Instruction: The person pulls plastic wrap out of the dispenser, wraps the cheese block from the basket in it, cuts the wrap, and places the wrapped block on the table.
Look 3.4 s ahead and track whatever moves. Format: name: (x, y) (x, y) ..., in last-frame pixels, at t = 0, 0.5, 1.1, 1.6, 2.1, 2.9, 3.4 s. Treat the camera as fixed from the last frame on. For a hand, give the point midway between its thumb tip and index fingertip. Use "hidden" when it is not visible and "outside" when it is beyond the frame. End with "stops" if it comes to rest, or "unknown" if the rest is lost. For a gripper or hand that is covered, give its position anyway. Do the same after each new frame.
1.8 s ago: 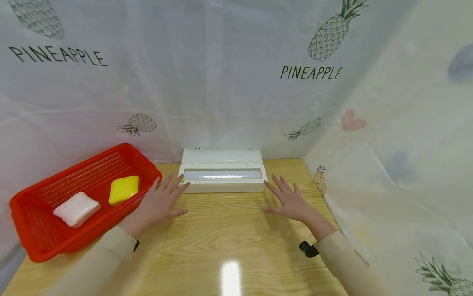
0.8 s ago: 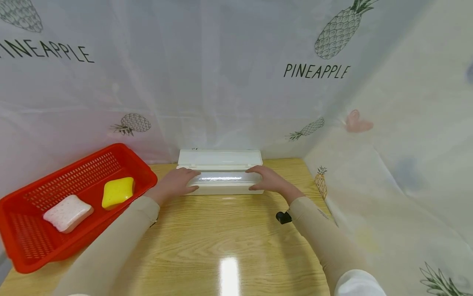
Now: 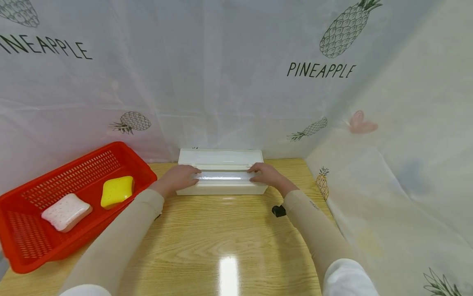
clear plastic wrap: (223, 177) (223, 176) (224, 175) (224, 175) (223, 174) (223, 171) (224, 155)
left hand: (198, 178) (196, 178) (192, 181) (187, 177) (187, 177) (188, 172) (184, 142)
right hand: (250, 177) (252, 178) (254, 173) (256, 171) (258, 172) (257, 167) (269, 139)

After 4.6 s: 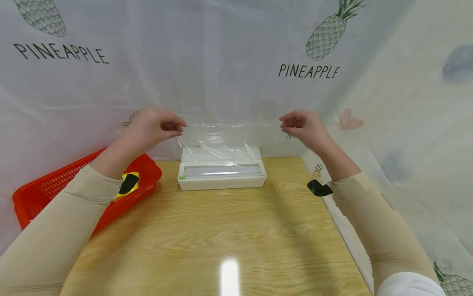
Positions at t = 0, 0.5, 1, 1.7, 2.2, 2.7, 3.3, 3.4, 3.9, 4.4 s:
clear plastic wrap: (226, 146) (227, 152) (226, 173) (224, 208) (225, 213) (224, 216) (224, 218) stops
left hand: (181, 132) (176, 137) (171, 181) (175, 249) (182, 266) (186, 269) (186, 271) (184, 273) (164, 238) (136, 190)
right hand: (284, 125) (291, 140) (299, 173) (289, 226) (279, 241) (273, 245) (267, 249) (267, 252) (256, 226) (231, 204)

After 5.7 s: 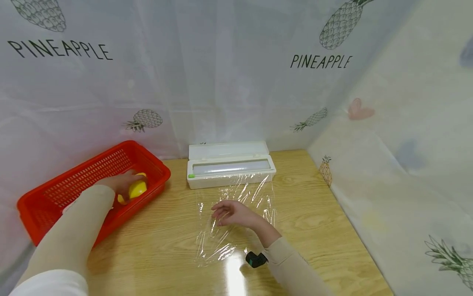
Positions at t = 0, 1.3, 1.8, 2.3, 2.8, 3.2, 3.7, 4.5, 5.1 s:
yellow cheese block: (133, 188) (155, 177) (196, 200) (222, 221) (229, 215) (234, 220) (236, 224) stops
left hand: (135, 195) (153, 184) (197, 210) (225, 230) (220, 224) (225, 230) (228, 235) (211, 245) (198, 268)
right hand: (214, 221) (221, 204) (227, 215) (232, 229) (242, 226) (247, 230) (250, 234) (263, 236) (281, 252)

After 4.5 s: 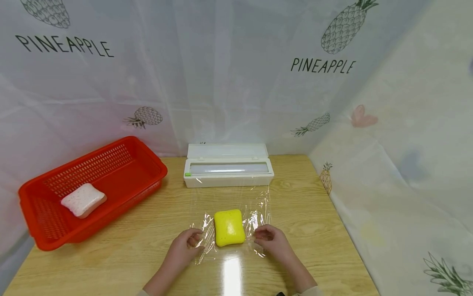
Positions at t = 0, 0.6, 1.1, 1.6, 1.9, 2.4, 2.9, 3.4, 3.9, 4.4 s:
left hand: (203, 246) (188, 268) (189, 269) (186, 268) (187, 262) (186, 249) (187, 241) (191, 237) (192, 238) (186, 228)
right hand: (256, 240) (273, 257) (273, 265) (274, 262) (275, 253) (274, 236) (275, 233) (271, 228) (269, 231) (268, 231)

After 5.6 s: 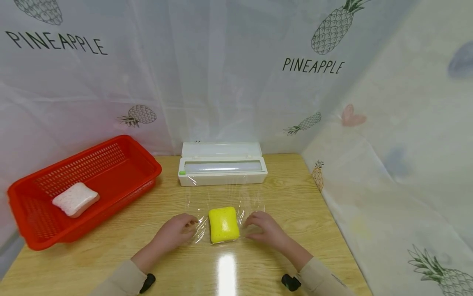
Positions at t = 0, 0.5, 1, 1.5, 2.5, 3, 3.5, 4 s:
clear plastic wrap: (224, 208) (224, 209) (224, 208) (223, 205) (223, 196) stops
yellow cheese block: (224, 224) (223, 225) (222, 223) (221, 218) (223, 204) (224, 203) (222, 197) (221, 197)
left hand: (196, 231) (215, 247) (216, 242) (217, 233) (218, 210) (219, 207) (219, 201) (218, 197)
right hand: (246, 235) (230, 245) (228, 239) (227, 229) (227, 204) (230, 208) (228, 200) (225, 194)

